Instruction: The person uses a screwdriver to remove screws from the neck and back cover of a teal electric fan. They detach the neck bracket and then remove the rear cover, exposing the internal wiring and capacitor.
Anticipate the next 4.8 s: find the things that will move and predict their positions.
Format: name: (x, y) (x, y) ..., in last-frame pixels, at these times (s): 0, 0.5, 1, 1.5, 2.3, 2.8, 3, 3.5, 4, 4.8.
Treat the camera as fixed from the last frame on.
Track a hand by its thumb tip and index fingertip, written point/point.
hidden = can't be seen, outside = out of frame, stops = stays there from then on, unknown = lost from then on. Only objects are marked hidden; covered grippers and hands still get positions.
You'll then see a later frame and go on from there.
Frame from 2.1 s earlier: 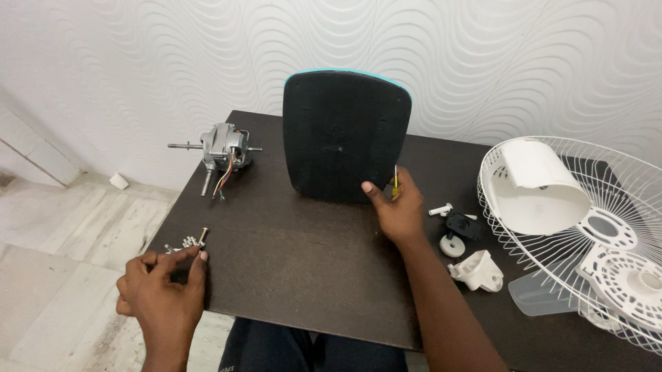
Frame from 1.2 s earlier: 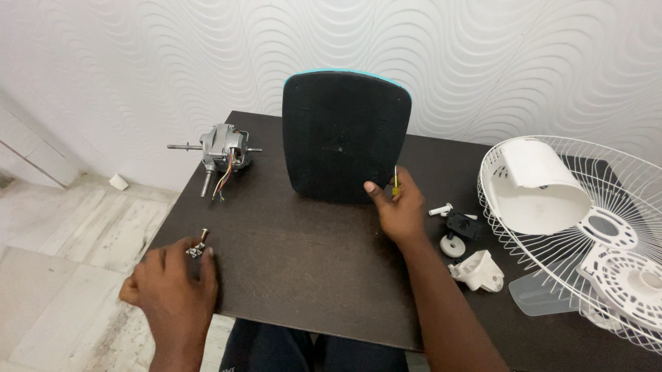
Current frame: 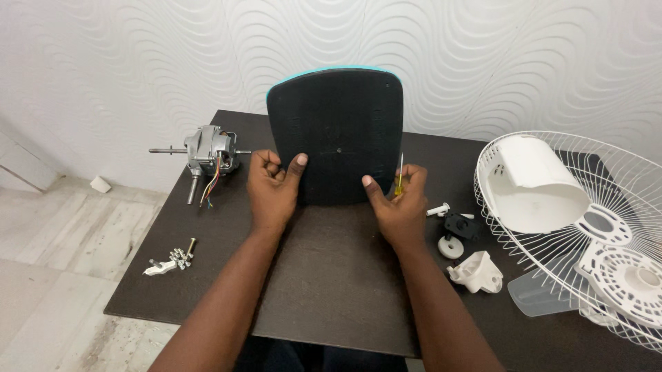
black plastic cover plate: (336, 137) (338, 141) (338, 148) (338, 163) (323, 180) (372, 156) (440, 144) (532, 167) (625, 217) (653, 210)
teal fan base: (333, 68) (339, 68) (340, 72) (337, 85) (321, 96) (287, 138) (320, 144) (335, 151) stops
yellow-handled screwdriver: (399, 181) (397, 181) (402, 180) (404, 181) (397, 187) (433, 190) (459, 196) (537, 235) (594, 246) (595, 226)
white cylindrical capacitor: hidden hidden hidden hidden hidden hidden (327, 165) (339, 174) stops
left hand: (302, 157)/(279, 164) (302, 157)/(284, 171) (271, 157)/(286, 168) (282, 163)/(285, 139) (299, 167)/(296, 154) (286, 152)/(290, 154) (292, 155)/(297, 153) (304, 164)/(307, 158) stops
right hand: (367, 179)/(399, 175) (363, 180)/(389, 183) (388, 169)/(391, 187) (379, 172)/(394, 180) (379, 178)/(377, 182) (423, 181)/(407, 197) (456, 186)/(432, 193) (540, 209)/(508, 215) (590, 229)/(563, 229) (586, 210)/(575, 198)

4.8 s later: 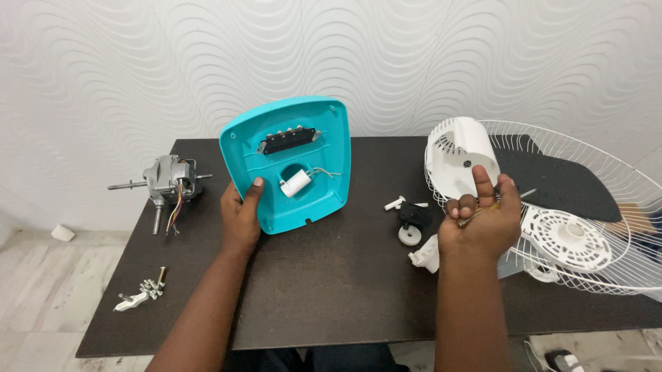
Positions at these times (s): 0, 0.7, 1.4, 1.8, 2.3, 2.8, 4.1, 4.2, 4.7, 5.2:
teal fan base: (288, 163) (284, 160) (280, 158) (272, 152) (280, 153) (287, 152) stops
yellow-handled screwdriver: (520, 196) (324, 178) (301, 204) (305, 199) (307, 201) (298, 193) (303, 196) (303, 196) (303, 196) (296, 191)
white cylindrical capacitor: (296, 183) (295, 180) (292, 176) (282, 169) (287, 171) stops
left hand: (258, 179)/(264, 175) (279, 185)/(264, 174) (277, 188)/(260, 175) (271, 180)/(249, 166) (277, 182)/(251, 168) (276, 185)/(253, 176) (279, 185)/(257, 178) stops
right hand: (509, 183)/(502, 175) (317, 180)/(320, 168) (294, 210)/(297, 198) (297, 201)/(301, 188) (298, 201)/(300, 190) (304, 198)/(308, 203) (298, 202)/(305, 183) stops

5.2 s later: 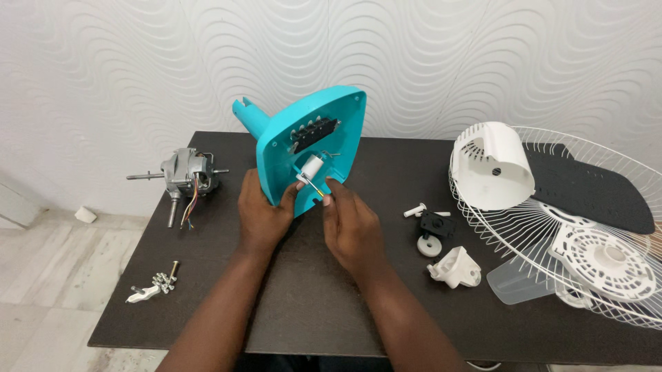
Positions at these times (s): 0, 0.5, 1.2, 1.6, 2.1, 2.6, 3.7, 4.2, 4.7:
teal fan base: (310, 150) (311, 150) (330, 155) (318, 155) (296, 155) (293, 161) stops
yellow-handled screwdriver: (318, 190) (319, 191) (328, 201) (343, 193) (377, 175) (366, 180) stops
white cylindrical capacitor: (310, 167) (311, 167) (329, 179) (320, 183) (290, 187) (290, 187) (286, 188) (291, 189) (293, 185)
small silver screw: (300, 174) (300, 173) (292, 175) (286, 176) (286, 176) (286, 176) (259, 176) hidden hidden
left hand: (301, 184)/(278, 174) (301, 184)/(278, 174) (319, 198)/(301, 186) (309, 187)/(288, 168) (264, 165)/(260, 160) (266, 175)/(243, 167) (285, 185)/(270, 179) (284, 180)/(273, 180) (283, 179)/(273, 183)
right hand: (321, 198)/(327, 178) (324, 197)/(327, 179) (319, 197)/(329, 187) (330, 187)/(335, 194) (342, 182)/(365, 178) (342, 190)/(355, 191) stops

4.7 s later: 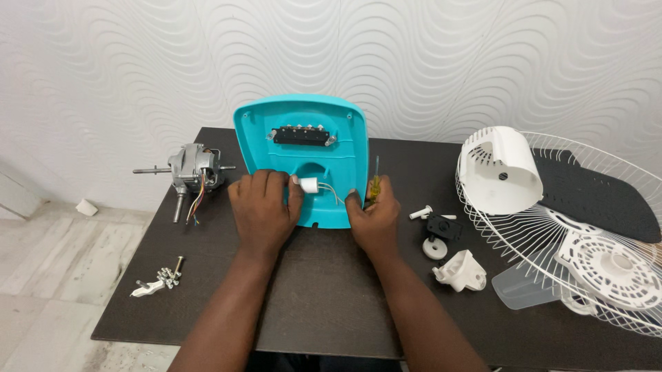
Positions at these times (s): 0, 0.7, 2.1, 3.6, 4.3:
teal fan base: (303, 160) (306, 160) (304, 159) (315, 156) (331, 158)
yellow-handled screwdriver: (375, 183) (377, 183) (376, 182) (391, 182) (331, 209)
white cylindrical capacitor: (306, 185) (306, 188) (308, 212) stops
small silver screw: hidden hidden hidden (302, 184) (312, 196)
left hand: (295, 178)/(285, 182) (298, 178)/(287, 182) (308, 184)/(298, 191) (300, 184)/(299, 181) (311, 197)/(314, 193)
right hand: (352, 192)/(364, 196) (352, 192)/(363, 193) (352, 192)/(364, 194) (365, 180)/(379, 190) (323, 207)/(326, 193)

